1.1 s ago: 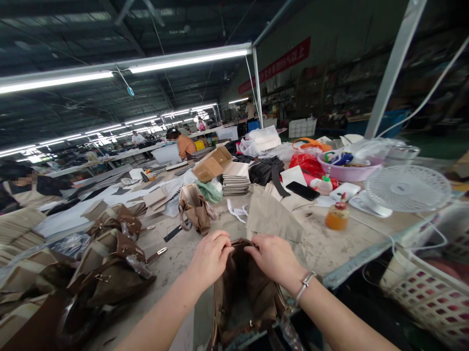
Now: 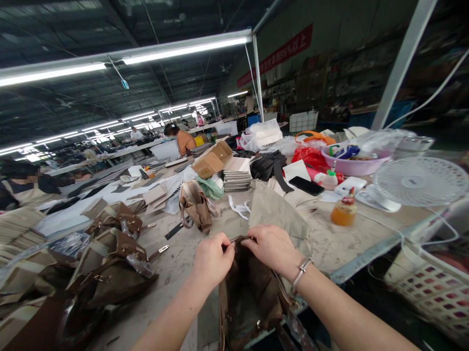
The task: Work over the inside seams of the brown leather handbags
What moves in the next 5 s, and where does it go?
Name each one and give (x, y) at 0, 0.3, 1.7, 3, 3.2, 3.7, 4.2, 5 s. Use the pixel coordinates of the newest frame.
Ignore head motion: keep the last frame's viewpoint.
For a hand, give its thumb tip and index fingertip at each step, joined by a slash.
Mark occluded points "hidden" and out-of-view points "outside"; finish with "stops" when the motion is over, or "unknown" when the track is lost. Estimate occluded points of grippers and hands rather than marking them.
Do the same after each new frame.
brown leather handbag: (250, 292) (248, 291) (234, 285) (240, 298) (239, 299) (241, 298) (240, 298) (237, 296)
right hand: (245, 240)/(250, 245) (244, 238)/(248, 244) (248, 246)/(249, 249) (240, 245)/(238, 248) (238, 243)/(237, 248) (239, 243)/(240, 249) (237, 240)/(241, 244) (239, 244)/(234, 245)

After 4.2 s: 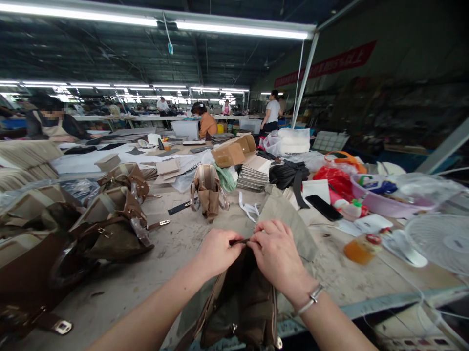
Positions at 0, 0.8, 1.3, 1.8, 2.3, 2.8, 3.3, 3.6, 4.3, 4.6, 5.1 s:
brown leather handbag: (240, 302) (238, 299) (236, 299) (238, 294) (239, 291) (238, 288) (237, 285) (239, 286) (228, 283) (233, 287) (229, 284)
left hand: (242, 244)/(247, 246) (240, 245)/(245, 242) (240, 245)/(247, 241) (239, 240)/(245, 244) (239, 239)/(243, 243) (237, 240)/(242, 243) (242, 239)/(241, 246) (240, 241)/(240, 245) (238, 242)/(241, 234) (237, 240)/(234, 246) (241, 244)/(245, 238)
right hand: (250, 240)/(253, 246) (252, 245)/(248, 246) (250, 241)/(247, 248) (249, 239)/(252, 244) (252, 241)/(248, 228) (252, 237)/(248, 237) (253, 238)/(249, 238) (252, 240)/(248, 235) (246, 234)/(252, 241) (245, 240)/(245, 239) (248, 237)/(248, 239)

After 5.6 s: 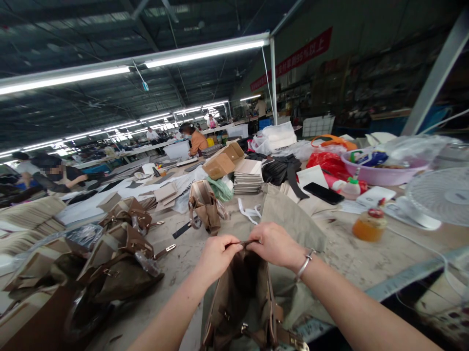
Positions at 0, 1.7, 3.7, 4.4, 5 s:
brown leather handbag: (240, 298) (234, 296) (253, 275) (256, 268) (244, 285)
left hand: (240, 248)/(243, 249) (235, 254)/(234, 259) unknown
right hand: (249, 244)/(253, 249) (246, 245)/(252, 248) (283, 319)/(271, 277) (290, 297)/(281, 268) (287, 290)/(270, 255)

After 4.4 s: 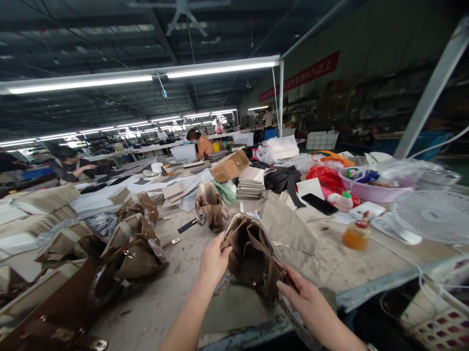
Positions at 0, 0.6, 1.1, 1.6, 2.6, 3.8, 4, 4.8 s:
brown leather handbag: (254, 259) (243, 272) (246, 281) (251, 289) (256, 294) stops
left hand: (227, 248)/(223, 231) (228, 266)/(228, 258) (228, 279)/(231, 265) (230, 279)/(230, 269) (229, 284)/(235, 274) (233, 284)/(237, 274) (232, 283)/(238, 274) (232, 283)/(238, 280)
right hand: (280, 283)/(275, 262) (277, 270)/(266, 243) (245, 259)/(245, 262) (249, 267)/(247, 272) (254, 272)/(240, 277) (250, 270)/(250, 279) stops

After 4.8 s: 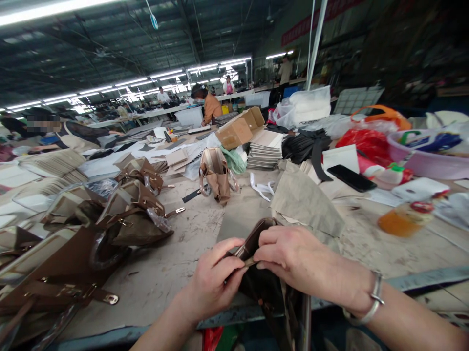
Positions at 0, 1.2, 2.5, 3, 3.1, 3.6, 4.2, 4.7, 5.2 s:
brown leather handbag: (271, 285) (265, 279) (270, 279) (271, 280) (272, 281) (273, 283) (274, 277) (275, 275) (269, 271)
left hand: (239, 269)/(247, 267) (243, 264)/(247, 248) (243, 261)/(250, 251) (246, 264)/(250, 251) (248, 268)/(247, 246) (244, 260)/(246, 245) (248, 237)/(238, 253) (250, 238)/(244, 251) (259, 234)/(260, 225)
right hand: (262, 261)/(260, 267) (255, 247)/(262, 255) (259, 235)/(266, 240) (259, 236)/(263, 235) (257, 235)/(263, 234) (259, 237)/(267, 237) (272, 232)/(274, 223) (270, 221)/(273, 217) (268, 216)/(269, 217)

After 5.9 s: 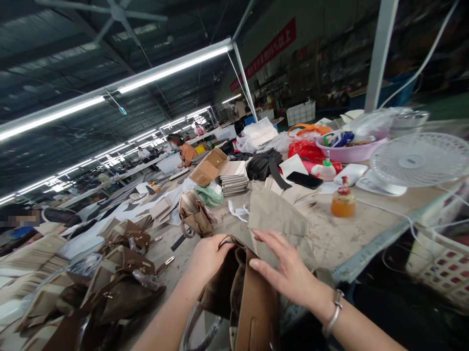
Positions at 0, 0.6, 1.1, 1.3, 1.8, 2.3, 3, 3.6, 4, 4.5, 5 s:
brown leather handbag: (241, 290) (237, 279) (244, 276) (242, 276) (240, 277) (239, 274) (241, 270) (236, 277) (242, 279) (240, 283) (237, 286)
left hand: (231, 244)/(235, 244) (229, 238)/(224, 250) (227, 240)/(222, 250) (227, 241)/(222, 249) (223, 238)/(220, 247) (221, 243)/(218, 235) (219, 248)/(227, 226) (209, 259)/(217, 259) (225, 282)/(224, 270) (236, 258)/(232, 263) (230, 254)/(225, 261)
right hand: (255, 263)/(253, 233) (258, 322)/(237, 274) (285, 268)/(264, 234) (283, 274)/(260, 236) (280, 273)/(258, 239) (276, 254)/(260, 228) (258, 243)/(249, 219) (252, 243)/(262, 245) (250, 256)/(253, 249) (254, 254)/(251, 253) (250, 247)/(251, 251)

